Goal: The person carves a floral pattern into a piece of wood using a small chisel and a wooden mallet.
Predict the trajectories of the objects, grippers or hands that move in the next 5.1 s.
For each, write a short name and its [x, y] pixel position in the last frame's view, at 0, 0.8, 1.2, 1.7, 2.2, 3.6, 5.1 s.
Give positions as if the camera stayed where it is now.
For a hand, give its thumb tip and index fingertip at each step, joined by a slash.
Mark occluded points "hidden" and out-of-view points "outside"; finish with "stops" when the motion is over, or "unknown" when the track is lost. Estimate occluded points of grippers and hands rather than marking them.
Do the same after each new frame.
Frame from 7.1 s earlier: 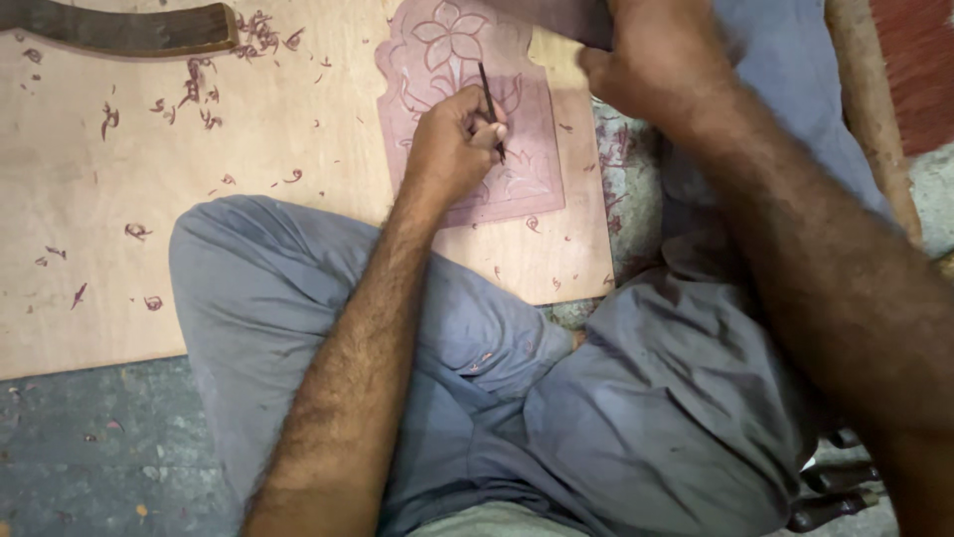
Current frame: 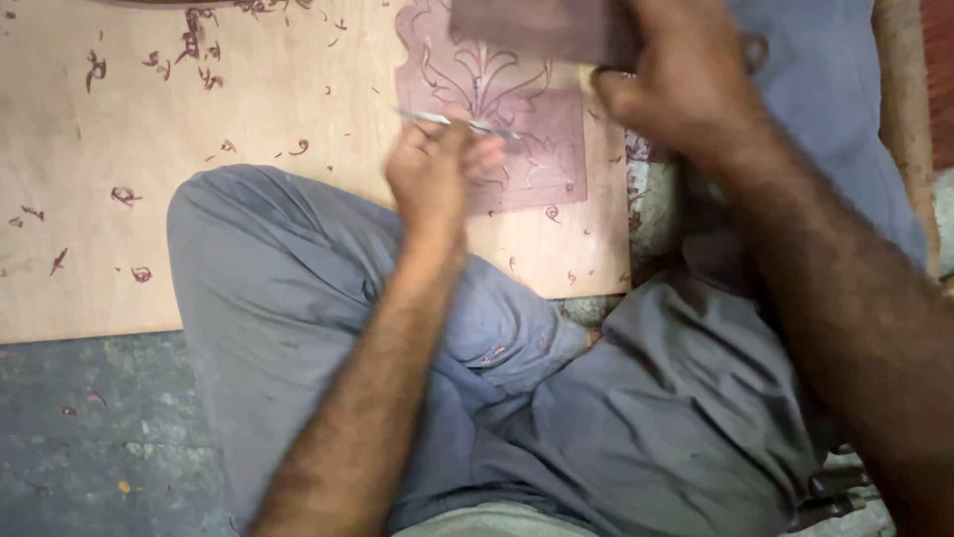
small metal chisel: [459, 124] [578, 104] [593, 117] [585, 103] [490, 148] [494, 136] [475, 42]
dark wooden block mallet: hidden [727, 96] [693, 83] [682, 87] [698, 83] [468, 69] [646, 82]
left hand: [460, 118]/[464, 124] [560, 120]/[585, 117] [572, 137]/[595, 135] [561, 124]/[578, 127] [501, 157]/[503, 153] [506, 130]/[501, 128] [489, 35]/[496, 45]

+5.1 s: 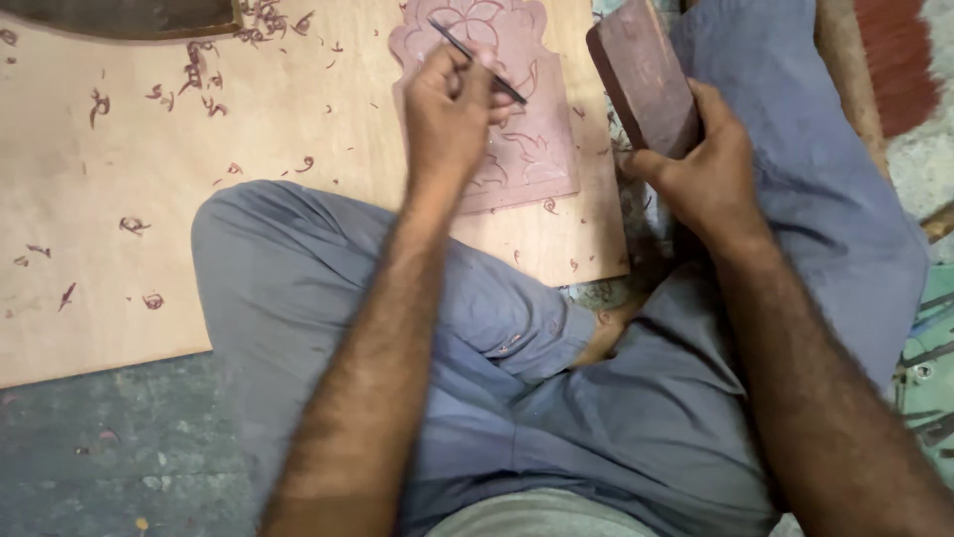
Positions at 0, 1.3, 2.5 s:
small metal chisel: [479, 61] [520, 126] [537, 145]
dark wooden block mallet: [647, 87] [656, 100] [617, 76]
left hand: [493, 54]/[499, 63] [529, 137]/[524, 123] [539, 160]/[538, 144]
right hand: [628, 158]/[668, 83] [634, 161]/[670, 98] [640, 135]/[649, 49]

